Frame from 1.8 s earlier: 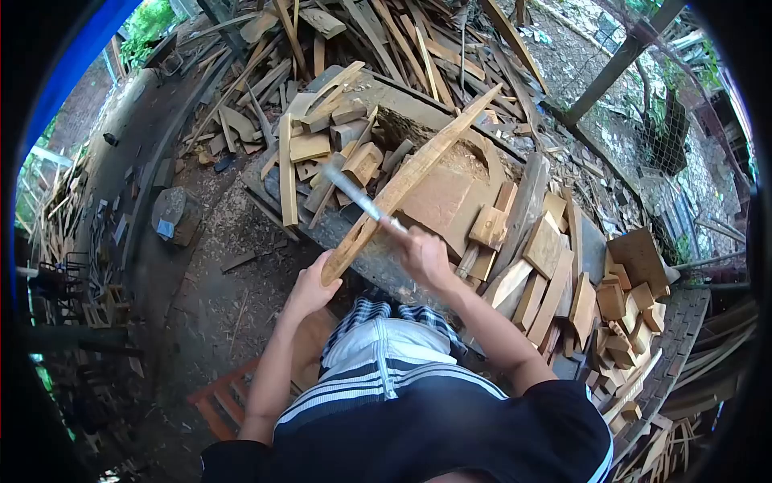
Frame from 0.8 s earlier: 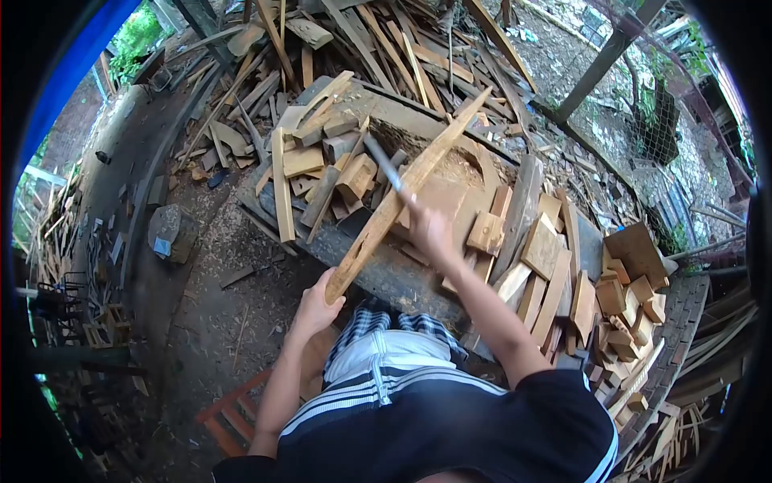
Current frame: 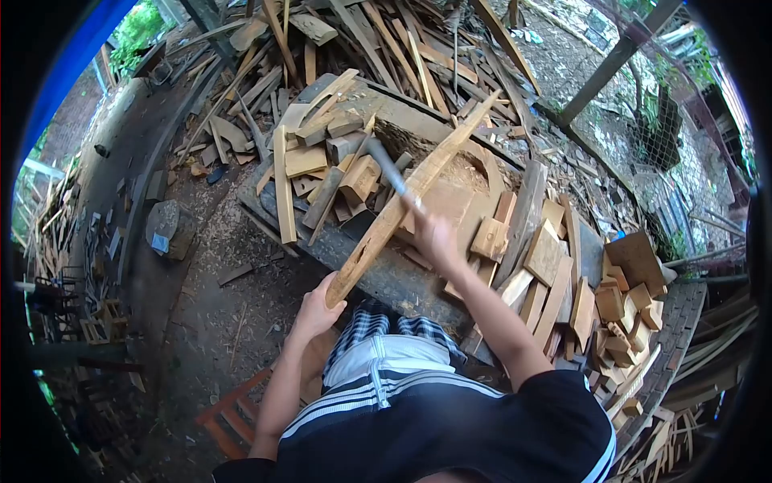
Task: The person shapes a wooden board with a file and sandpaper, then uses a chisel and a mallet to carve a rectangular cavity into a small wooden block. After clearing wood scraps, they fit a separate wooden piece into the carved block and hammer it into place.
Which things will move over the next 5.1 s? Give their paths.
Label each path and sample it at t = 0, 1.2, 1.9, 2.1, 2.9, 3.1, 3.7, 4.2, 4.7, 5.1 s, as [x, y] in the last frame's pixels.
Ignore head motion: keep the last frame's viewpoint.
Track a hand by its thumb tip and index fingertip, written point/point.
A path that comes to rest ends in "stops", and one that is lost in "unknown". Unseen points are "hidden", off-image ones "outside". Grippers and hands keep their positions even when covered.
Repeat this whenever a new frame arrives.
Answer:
long wooden board: [408, 193] [411, 196] [395, 213] stops
flat metal file: [396, 178] [409, 162] [404, 173] [394, 181] [433, 159] [401, 171] [434, 150] [413, 153] [445, 131] [468, 120]
left hand: [344, 302]/[336, 271] [326, 316]/[320, 288] [363, 265]/[357, 233] [368, 254]/[361, 226] [374, 258]/[362, 234] stops
right hand: [420, 216]/[406, 195] [435, 199]/[425, 183] [428, 217]/[422, 198] [417, 229]/[411, 207] [446, 193]/[439, 177] [436, 217]/[423, 196] [449, 187]/[442, 166] [443, 195]/[431, 176] [463, 168]/[457, 148] [480, 156]/[476, 141]

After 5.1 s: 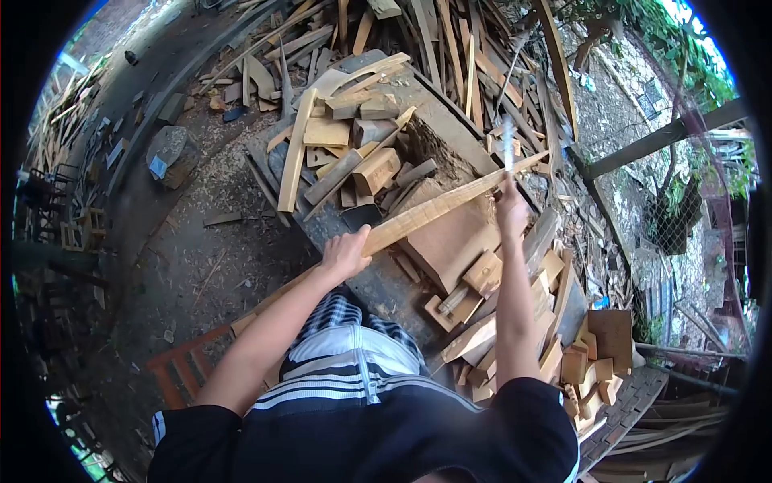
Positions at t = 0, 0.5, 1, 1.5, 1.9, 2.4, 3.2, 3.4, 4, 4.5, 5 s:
long wooden board: [407, 222] [408, 223] [422, 221] [421, 256] [410, 225] [470, 225] [468, 223] [455, 228] [425, 207] [417, 218] [413, 220]
flat metal file: [508, 153] [559, 168] [538, 310] [546, 360] [546, 360] [546, 360] [546, 360] [546, 360] [546, 360] [531, 333] [520, 315]
left hand: [369, 261]/[364, 232] [367, 259]/[364, 230] [384, 261]/[381, 244] [366, 288]/[374, 261] [382, 202]/[395, 174] [358, 229]/[364, 214] [353, 293]/[355, 281] [388, 309]/[390, 294] [335, 304]/[332, 268] [333, 303]/[324, 265] [342, 286]/[341, 252]
right hand: [505, 190]/[507, 175] [550, 199]/[553, 189] [513, 330]/[526, 324] [489, 275]/[500, 247] [476, 301]/[490, 276] [471, 301]/[476, 290] [445, 255]/[483, 230] [430, 246]/[472, 229] [411, 301]/[434, 279] [504, 335]/[519, 334] [514, 314]/[518, 307]

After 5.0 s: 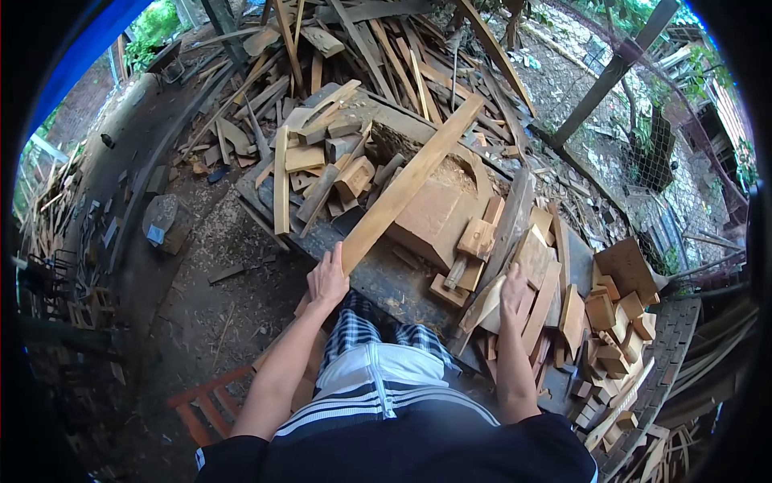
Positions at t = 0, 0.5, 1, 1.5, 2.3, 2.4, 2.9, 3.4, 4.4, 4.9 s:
long wooden board: [393, 200] [413, 209] [411, 206] [421, 201] [420, 201] [415, 203] [392, 218] [425, 198] stops
flat metal file: [516, 250] [424, 202] [416, 161] [479, 150] [491, 143] [456, 148] [470, 137] [453, 144] [444, 155] [459, 153]
left hand: [345, 279]/[337, 245] [328, 290]/[330, 254] [338, 273]/[322, 252] [339, 274]/[323, 257] [341, 272]/[327, 245] [340, 273]/[327, 246] [340, 276]/[324, 243] [339, 291]/[346, 259] [332, 289]/[339, 267] [332, 287]/[343, 266]
right hand: [516, 265]/[519, 260] [430, 232]/[417, 213] [432, 221]/[425, 205] [467, 204]/[465, 186] [476, 189]/[472, 174] [453, 203]/[449, 186] [478, 180]/[475, 165] [449, 204]/[441, 184] [437, 210]/[429, 189] [447, 202]/[438, 183]

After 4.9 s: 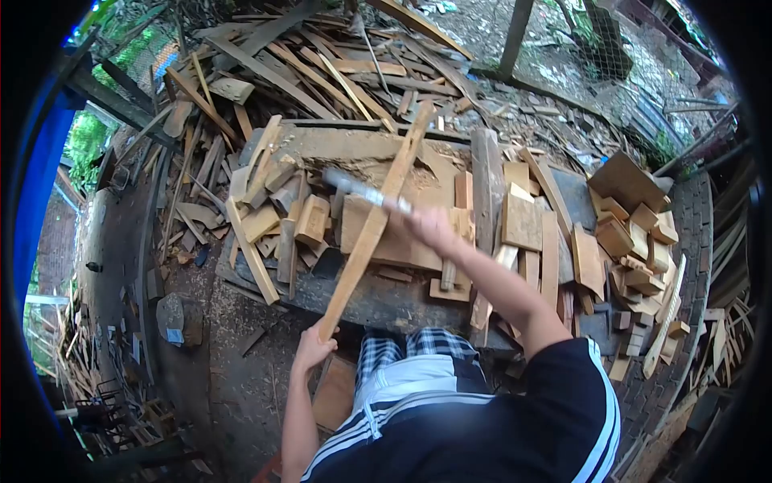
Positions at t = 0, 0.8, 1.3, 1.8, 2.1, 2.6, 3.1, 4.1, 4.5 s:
long wooden board: [379, 217] [377, 221] [360, 239] [353, 255] [356, 249] [359, 244] [341, 266] [335, 280] [338, 285]
flat metal file: [372, 194] [372, 188] [399, 155] [413, 138] [365, 203] [400, 144] [404, 143] [416, 136] [449, 126]
left hand: [333, 342]/[334, 317] [331, 343]/[332, 319] [335, 323]/[310, 307] [337, 319]/[312, 313] [340, 321]/[317, 314] [335, 322]/[313, 314] [309, 353]/[287, 345] [314, 357]/[289, 340] [324, 355]/[300, 342]
right hand: [404, 214]/[385, 201] [408, 212]/[388, 196] [423, 174]/[413, 161] [431, 172]/[424, 165] [406, 225]/[389, 211] [424, 177]/[416, 168] [420, 168]/[411, 159] [421, 152]/[413, 140] [462, 158]/[459, 144]

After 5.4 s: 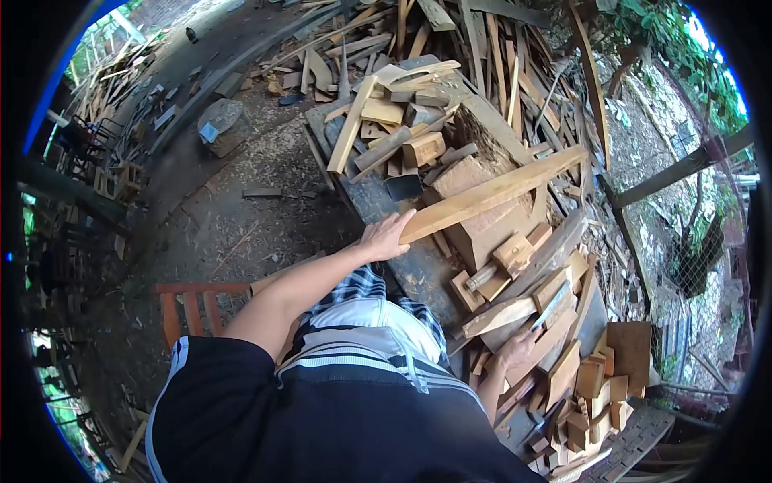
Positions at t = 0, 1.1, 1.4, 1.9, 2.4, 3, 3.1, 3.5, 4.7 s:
long wooden board: [437, 217] [483, 205] [461, 183] [478, 178] [495, 150] [486, 203] [489, 208] [476, 227] [480, 226]
flat metal file: [550, 307] [537, 323] stops
left hand: [408, 248]/[411, 208] [386, 190]/[416, 168] [393, 162]/[388, 171] [393, 165]/[399, 173] [455, 161]/[458, 161] [463, 244]/[455, 232] [470, 256]/[457, 248] [463, 293]/[452, 294] [477, 297]/[464, 295]
right hand: [527, 330]/[540, 326] [432, 236]/[444, 225] [420, 265]/[429, 260] [402, 266]/[407, 261] [414, 242]/[421, 244] [428, 253]/[437, 267] [434, 269]/[446, 282] [425, 311]/[454, 321] [444, 325]/[473, 327]

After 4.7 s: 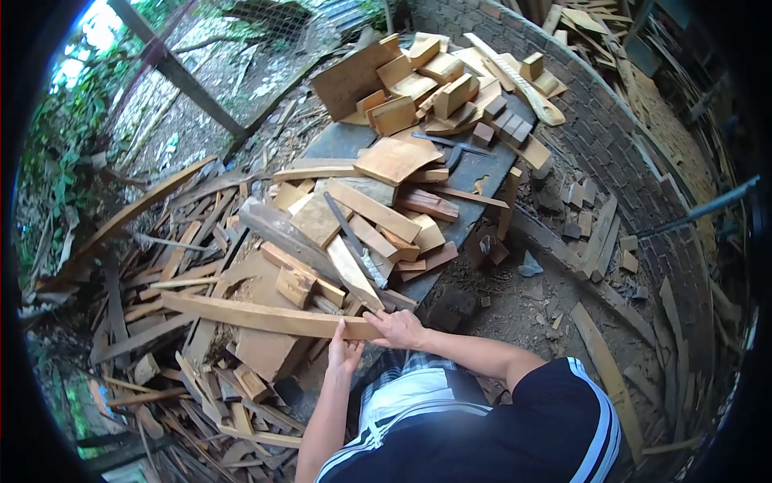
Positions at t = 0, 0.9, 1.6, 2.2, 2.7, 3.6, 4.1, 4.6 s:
long wooden board: [287, 321] [267, 311] [206, 308] [206, 308] [206, 308] [252, 301] [260, 304] [286, 302]
flat metal file: [352, 239] [352, 239] [352, 239] [352, 239] [352, 239] [352, 239] [352, 239] [339, 228]
left hand: [340, 320]/[348, 322] outside outside outside unknown
right hand: [376, 343]/[368, 314] [343, 341]/[349, 311] [282, 400]/[257, 392] [282, 408]/[262, 406] [290, 407]/[272, 408] [286, 352]/[265, 343] [297, 342]/[266, 319] [351, 245]/[353, 243]

